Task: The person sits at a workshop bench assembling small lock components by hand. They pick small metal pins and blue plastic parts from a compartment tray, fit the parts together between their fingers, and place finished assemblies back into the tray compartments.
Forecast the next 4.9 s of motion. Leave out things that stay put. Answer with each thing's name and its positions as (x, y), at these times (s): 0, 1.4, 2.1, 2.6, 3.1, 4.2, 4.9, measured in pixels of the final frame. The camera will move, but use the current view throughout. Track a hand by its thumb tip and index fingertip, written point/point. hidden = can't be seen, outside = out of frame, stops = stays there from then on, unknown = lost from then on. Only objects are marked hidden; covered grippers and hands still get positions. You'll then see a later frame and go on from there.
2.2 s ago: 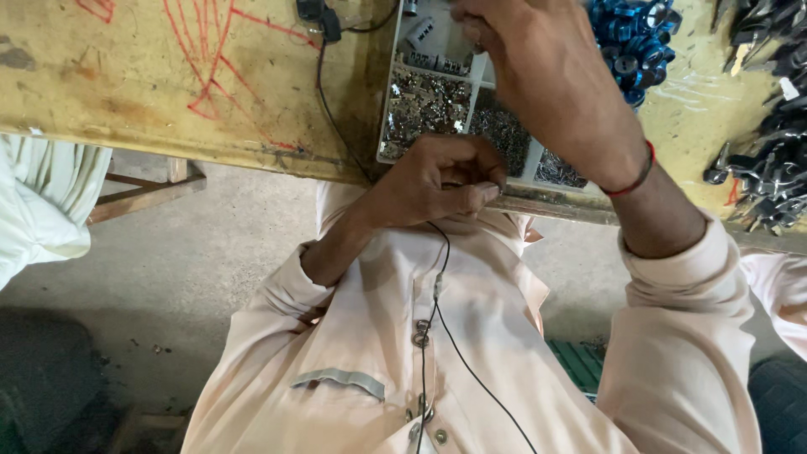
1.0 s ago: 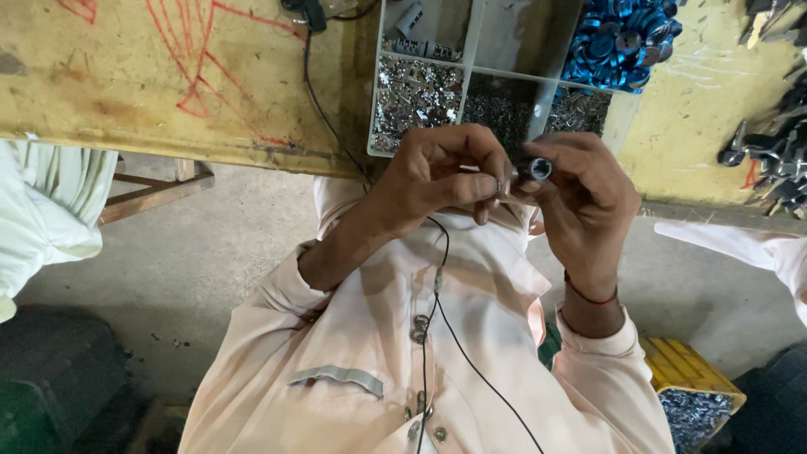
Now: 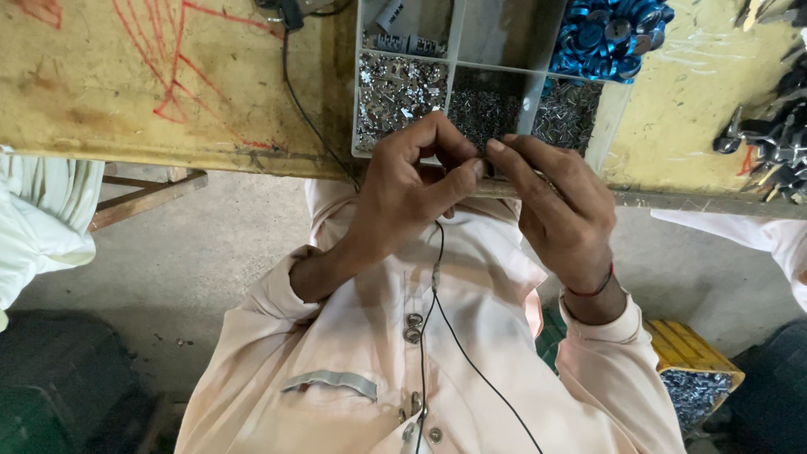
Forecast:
grey metal lock cylinder: (485, 166) (526, 170) (511, 191) (486, 145) (488, 150) (490, 160) (518, 188)
blue lock cap: hidden (540, 173) (518, 194) (501, 147) (503, 153) (505, 162) (528, 188)
bunch of black-headed keys: hidden hidden hidden outside (750, 72) (731, 100) (601, 200)
left hand: (480, 168)/(470, 161) (490, 199)/(512, 182) (507, 203)/(526, 171) (492, 158)/(502, 128) (492, 166)/(503, 135) (500, 177)/(508, 146) (523, 208)/(532, 168)
right hand: (518, 166)/(500, 145) (556, 178)/(550, 167) (517, 181)/(531, 151) outside (747, 93)/(757, 78) outside/(759, 108) (580, 184)/(605, 168)

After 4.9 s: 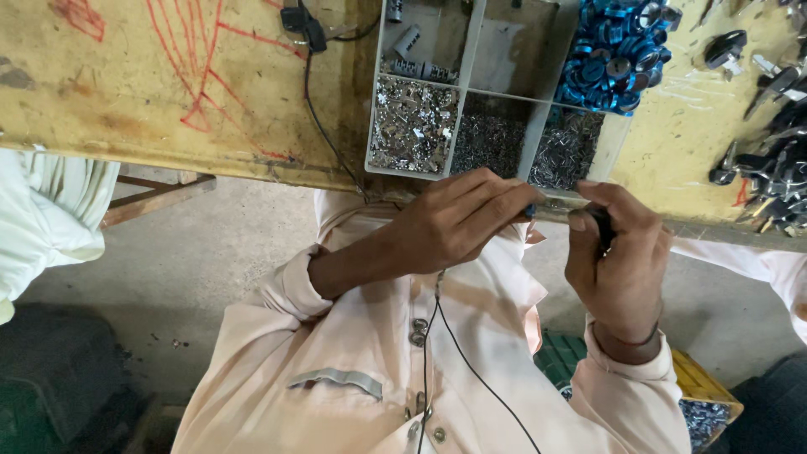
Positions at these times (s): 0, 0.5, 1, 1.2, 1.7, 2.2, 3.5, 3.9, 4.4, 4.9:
grey metal lock cylinder: (521, 209) (519, 225) (618, 173) (723, 102) (690, 106) stops
blue lock cap: (530, 209) (528, 224) (636, 182) (729, 117) (678, 114) stops
bunch of black-headed keys: (599, 224) (594, 236) (667, 191) (727, 145) (658, 133) stops
left hand: (525, 228)/(534, 192) (524, 240)/(529, 203) (522, 216)/(529, 149) (454, 170)/(460, 140) (417, 152)/(410, 144) (421, 148)/(408, 148) (474, 175)/(482, 156) (489, 182)/(497, 161) (484, 175)/(490, 158) (483, 178)/(484, 160)
right hand: (579, 209)/(602, 194) (572, 216)/(593, 196) (652, 188)/(676, 146) (686, 149)/(743, 114) (473, 163)/(484, 154) (476, 151)/(490, 144) (505, 162)/(491, 157) (509, 167)/(502, 164) (509, 167)/(507, 165) (503, 170)/(514, 157)

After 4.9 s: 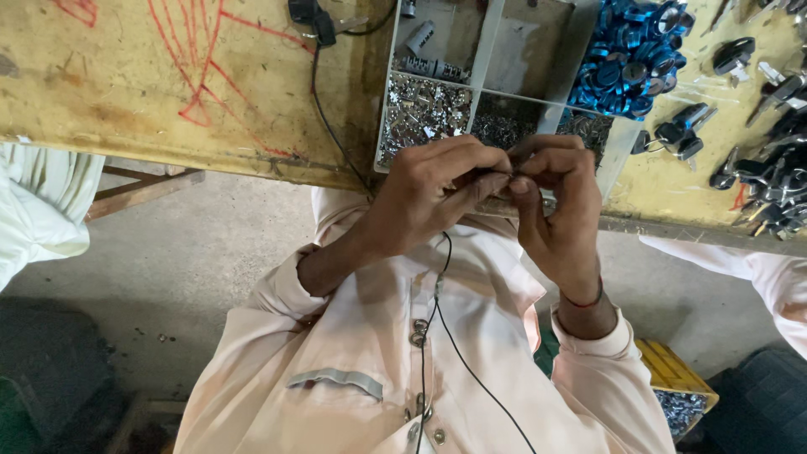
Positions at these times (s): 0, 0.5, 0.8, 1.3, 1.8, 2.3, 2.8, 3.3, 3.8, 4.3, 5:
grey metal lock cylinder: (420, 35) (420, 35) (420, 35) (420, 35) (420, 35) (420, 35) (420, 35) (420, 35) (505, 163) (510, 194) (506, 203)
tiny silver metal plate: (511, 177) (512, 187) (510, 189) (514, 195) (527, 196) (519, 195) (486, 199) (469, 204) (460, 186) (503, 193) hidden
left hand: (503, 184)/(504, 166) (503, 190)/(506, 177) (502, 192)/(503, 180) (506, 199)/(506, 186) (514, 194)/(524, 185) (505, 196)/(512, 184) (481, 203)/(485, 194) (457, 205)/(466, 197) (454, 190)/(459, 184) (501, 200)/(490, 194) (508, 207)/(491, 200)
right hand: (522, 176)/(534, 163) (567, 171)/(576, 166) (572, 164)/(583, 165) (590, 158)/(598, 159) (526, 200)/(541, 194) (522, 203)/(535, 190) (502, 199)/(504, 198) (486, 99)/(473, 91) (479, 165)/(488, 135) (526, 190)/(525, 172) (543, 206)/(526, 188)

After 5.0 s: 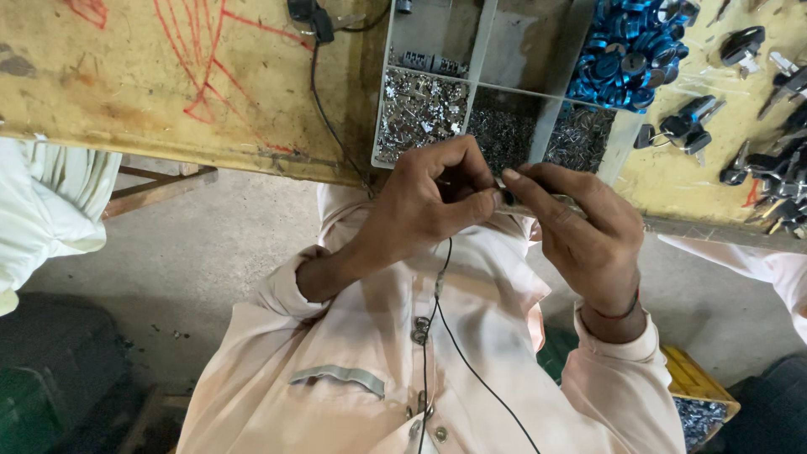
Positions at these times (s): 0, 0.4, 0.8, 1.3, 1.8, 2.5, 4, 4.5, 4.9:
grey metal lock cylinder: (503, 197) (514, 191) (517, 192) (521, 193) (524, 193) (529, 228) (516, 179) (517, 192) (539, 229)
blue lock cap: hidden hidden hidden (605, 76) (534, 192) (557, 229) (534, 188) (532, 201) (551, 234)
bunch of black-headed keys: (675, 132) (675, 132) (675, 132) (675, 132) (675, 132) (675, 132) (677, 149) (729, 181) (630, 249)
left hand: (500, 198)/(483, 192) (515, 200)/(523, 177) (511, 197)/(514, 189) (508, 199)/(509, 184) (507, 215)/(508, 209) (540, 236)/(566, 214) (522, 196)/(540, 174) (519, 208)/(538, 184) (531, 241)/(562, 210)
right hand: (536, 199)/(517, 179) (551, 195)/(566, 162) (620, 98)/(637, 74) (617, 94)/(623, 77) (544, 200)/(551, 191) (616, 197)/(628, 171) (660, 171)/(670, 145) outside/(803, 156) (600, 232)/(615, 211)

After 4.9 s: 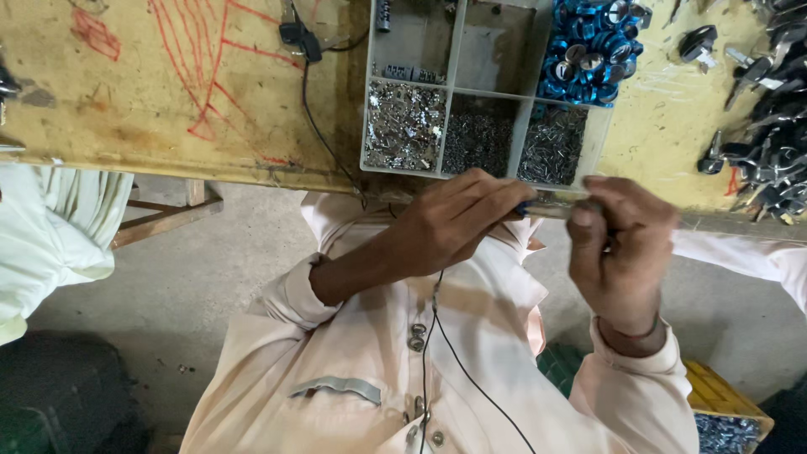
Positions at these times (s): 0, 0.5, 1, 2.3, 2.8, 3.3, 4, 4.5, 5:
grey metal lock cylinder: (513, 208) (505, 228) (685, 110) stops
blue lock cap: (522, 208) (518, 229) (679, 123) (670, 121) stops
bunch of black-headed keys: (603, 224) (551, 232) (672, 141) (651, 153) stops
tiny silver metal plate: hidden hidden hidden hidden hidden (401, 140) (475, 150) (489, 163) (483, 148)
left hand: (507, 221)/(529, 185) (511, 234)/(518, 209) (443, 155)/(440, 139) (408, 148)/(399, 139) (413, 143)/(401, 142) (408, 146)/(393, 135) (462, 162)/(466, 140) (474, 167)/(479, 151) (473, 151)/(476, 134)
right hand: (573, 211)/(584, 188) (554, 215)/(557, 194) (723, 138)/(730, 103) (477, 146)/(486, 129) (503, 133)/(500, 135) (516, 141)/(511, 141) (499, 152)/(488, 160) (498, 159)/(485, 158) (490, 157)/(494, 145)

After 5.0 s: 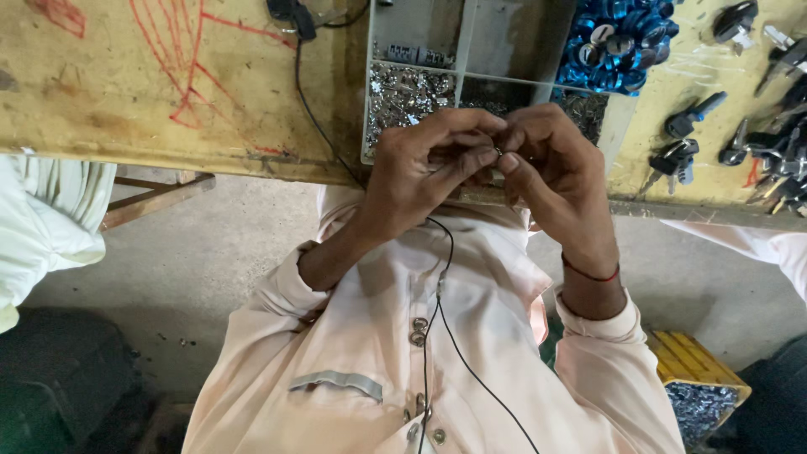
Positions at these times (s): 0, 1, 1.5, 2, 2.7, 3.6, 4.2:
tiny silver metal plate: (499, 150) (500, 169) (500, 172) (503, 171) (497, 173) (457, 188) (449, 191)
left hand: (488, 153)/(492, 135) (493, 173)/(493, 162) (492, 176)/(492, 165) (488, 171)/(498, 162) (485, 176)/(490, 165) (445, 194)/(460, 178) (440, 196)/(446, 187)
right hand: (506, 157)/(510, 144) (563, 139)/(575, 136) (592, 133)/(599, 135) (503, 178)/(517, 169) (500, 182)/(511, 172) (463, 187)/(468, 176) (407, 52)/(422, 44)

